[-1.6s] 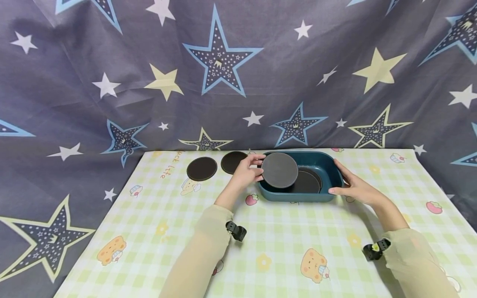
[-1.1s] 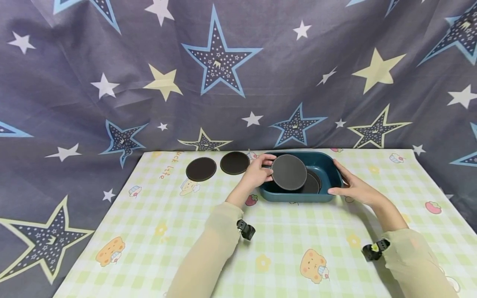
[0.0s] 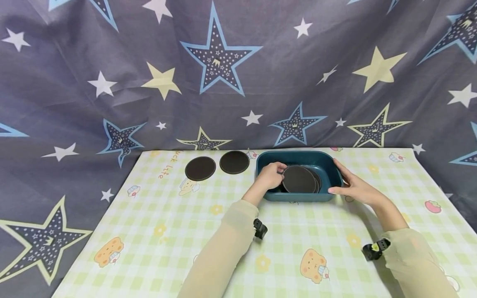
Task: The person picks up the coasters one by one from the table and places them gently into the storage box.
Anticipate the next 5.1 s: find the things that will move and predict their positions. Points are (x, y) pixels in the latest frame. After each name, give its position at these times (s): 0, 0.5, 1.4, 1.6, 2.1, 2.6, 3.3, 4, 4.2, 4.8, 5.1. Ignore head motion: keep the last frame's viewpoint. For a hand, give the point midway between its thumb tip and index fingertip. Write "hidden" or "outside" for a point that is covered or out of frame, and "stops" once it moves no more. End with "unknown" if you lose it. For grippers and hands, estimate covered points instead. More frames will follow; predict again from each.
left hand: (279, 171) (281, 172) (279, 158) (272, 156) (247, 154) (222, 154) (195, 154) (187, 156) (186, 157) (185, 161) (184, 162)

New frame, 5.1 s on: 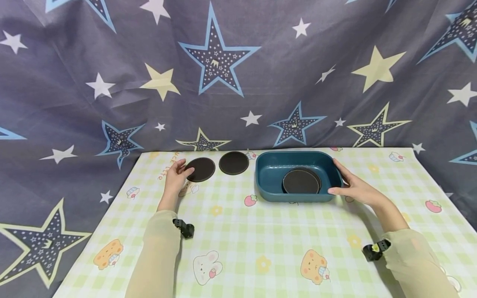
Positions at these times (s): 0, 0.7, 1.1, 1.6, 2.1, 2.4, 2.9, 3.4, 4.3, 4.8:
round dark coaster: (200, 170) (200, 169) (201, 169) (201, 169) (199, 168) (197, 167) (198, 167) (203, 166) (218, 168) (226, 168)
left hand: (183, 163) (184, 167) (186, 169) (191, 169) (187, 166) (183, 167) (180, 166) (185, 166) (199, 169) (207, 168)

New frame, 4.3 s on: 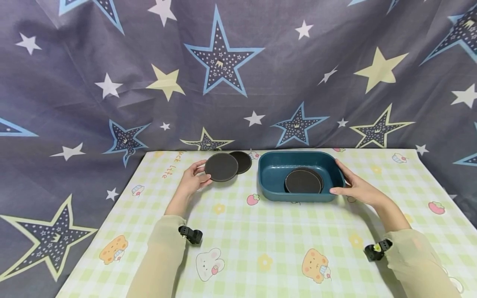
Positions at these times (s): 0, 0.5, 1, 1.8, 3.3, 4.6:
round dark coaster: (221, 167) (229, 167) (237, 166) (252, 166) (282, 168) (296, 182)
left hand: (203, 168) (211, 167) (217, 166) (232, 165) (262, 163) (274, 172)

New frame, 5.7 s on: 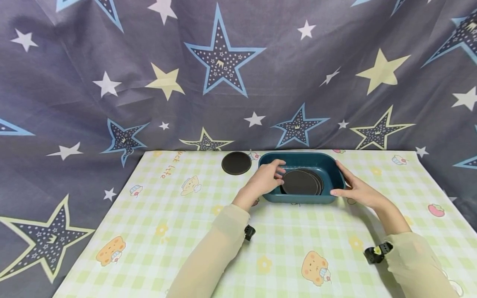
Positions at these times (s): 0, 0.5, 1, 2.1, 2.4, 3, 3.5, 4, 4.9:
left hand: (278, 171) (267, 162) (257, 158) (235, 153) (231, 154) (227, 158) stops

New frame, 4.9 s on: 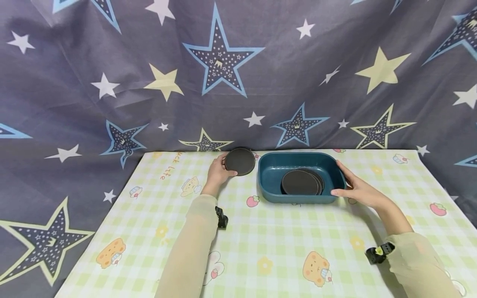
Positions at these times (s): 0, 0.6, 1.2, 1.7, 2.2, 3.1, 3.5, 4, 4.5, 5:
round dark coaster: (240, 161) (237, 161) (235, 162) (237, 161) (241, 160) (244, 157) (251, 158) (261, 163) (277, 171) (290, 179)
left hand: (226, 162) (220, 162) (218, 161) (218, 160) (221, 159) (224, 155) (230, 156) (240, 159) (255, 164) (273, 169)

